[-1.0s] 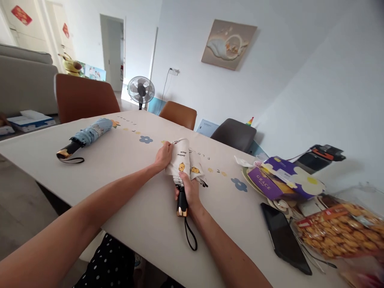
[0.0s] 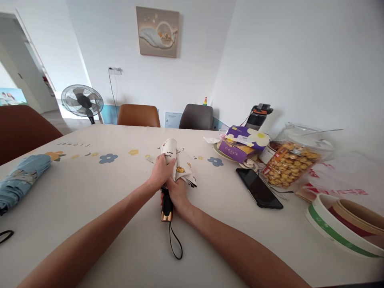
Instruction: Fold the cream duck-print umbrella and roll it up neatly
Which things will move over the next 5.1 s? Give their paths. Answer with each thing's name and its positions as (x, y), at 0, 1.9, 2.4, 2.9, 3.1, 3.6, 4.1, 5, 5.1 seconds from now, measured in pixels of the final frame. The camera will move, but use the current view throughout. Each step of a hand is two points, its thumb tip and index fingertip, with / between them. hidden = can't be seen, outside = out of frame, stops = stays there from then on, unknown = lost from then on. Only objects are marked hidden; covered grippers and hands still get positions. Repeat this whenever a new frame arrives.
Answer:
cream duck-print folding umbrella: (169, 172) (164, 178) (163, 179) (162, 180) (164, 179) (165, 175) (160, 176) (150, 181) (150, 181)
left hand: (173, 158)/(169, 157) (164, 151)/(163, 147) unknown
right hand: (164, 174)/(165, 182) (157, 179)/(158, 184) unknown

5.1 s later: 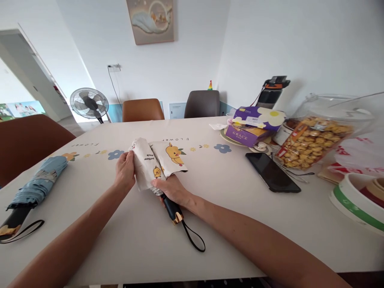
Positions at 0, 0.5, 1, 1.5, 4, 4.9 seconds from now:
cream duck-print folding umbrella: (154, 172) (164, 169) (165, 166) (164, 167) (159, 166) (160, 175)
left hand: (132, 150)/(134, 155) (151, 148)/(152, 153) (152, 146)/(149, 140) (170, 150)/(168, 152) (158, 143)/(158, 145) (166, 145)/(167, 148)
right hand: (152, 183)/(156, 183) (158, 174)/(163, 180) (158, 175)/(161, 179) (157, 175)/(160, 178) (162, 169)/(162, 170) unknown

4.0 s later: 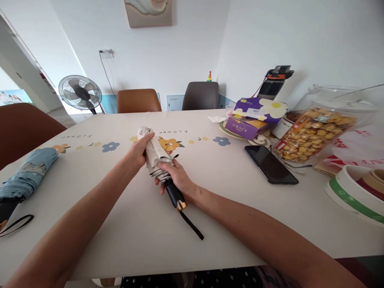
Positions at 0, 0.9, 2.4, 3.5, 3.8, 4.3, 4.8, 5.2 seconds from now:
cream duck-print folding umbrella: (157, 158) (158, 167) (159, 166) (156, 162) (150, 154) (150, 159) (150, 170) (170, 181)
left hand: (156, 134)/(156, 137) (164, 137)/(165, 140) (156, 131)/(154, 132) (151, 123)/(150, 125) (144, 107)/(142, 108) (162, 124)/(158, 119) (149, 113)/(152, 115) (163, 123)/(171, 124)

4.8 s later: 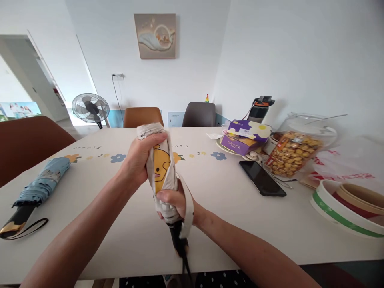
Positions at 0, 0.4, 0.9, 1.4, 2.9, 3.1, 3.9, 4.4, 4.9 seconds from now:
cream duck-print folding umbrella: (163, 176) (178, 185) (174, 188) (185, 185) (177, 182) (183, 181) (181, 183) (186, 177) (171, 187)
left hand: (166, 134)/(167, 135) (174, 141)/(179, 141) (178, 148)/(173, 156) (178, 150)/(188, 154) (181, 154)/(176, 158) (184, 154)/(188, 161) (185, 162)/(184, 167) (185, 168)/(193, 170) (173, 182)/(177, 180)
right hand: (159, 193)/(158, 193) (185, 187)/(171, 200) (166, 192)/(166, 190) (188, 178)/(181, 189) (172, 187)/(171, 193) (181, 183)/(178, 190) (176, 185)/(174, 188) (183, 172)/(177, 183) (182, 177)/(181, 176)

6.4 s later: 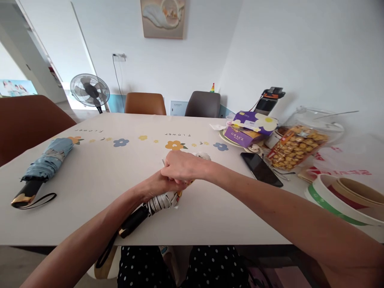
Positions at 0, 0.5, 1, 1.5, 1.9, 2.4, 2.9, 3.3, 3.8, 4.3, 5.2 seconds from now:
cream duck-print folding umbrella: (171, 192) (170, 195) (169, 185) (173, 187) (174, 179) (174, 178) (175, 176) (176, 175) (177, 173) (178, 171) (189, 174)
left hand: (185, 186)/(189, 181) (185, 191)/(187, 181) (179, 191)/(185, 165) (174, 194)/(174, 186) (177, 183)/(182, 174) (177, 180)/(181, 173) (176, 179)/(183, 173) (178, 182)/(181, 168) (176, 183)/(178, 162) (172, 174)/(174, 163) (159, 174)/(167, 171)
right hand: (167, 173)/(176, 179) (176, 175)/(178, 177) (185, 183)/(181, 187) (187, 187)/(182, 189) (184, 179)/(183, 180) (183, 173)/(185, 179) (182, 171)/(183, 169) (187, 156)/(186, 150) (186, 172)/(185, 147) (187, 181)/(183, 163) (198, 164)/(196, 172)

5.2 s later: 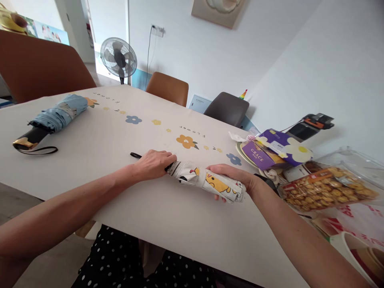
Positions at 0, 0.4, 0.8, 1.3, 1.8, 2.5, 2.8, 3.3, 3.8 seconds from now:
cream duck-print folding umbrella: (195, 176) (194, 154) (173, 138) (177, 142) (178, 143) (178, 144) (178, 143) (177, 140) (176, 140)
left hand: (163, 165)/(172, 164) (173, 165)/(170, 161) (175, 156)/(174, 156) (174, 160)/(170, 162) (170, 162)/(167, 162) (170, 162)/(167, 162) (170, 163)/(167, 160) (162, 153)/(158, 153) (162, 152)/(159, 147)
right hand: (209, 169)/(203, 177) (234, 142)/(223, 148) (202, 146)/(196, 152) (194, 138)/(186, 140) (193, 138)/(184, 142) (190, 143)/(186, 146) stops

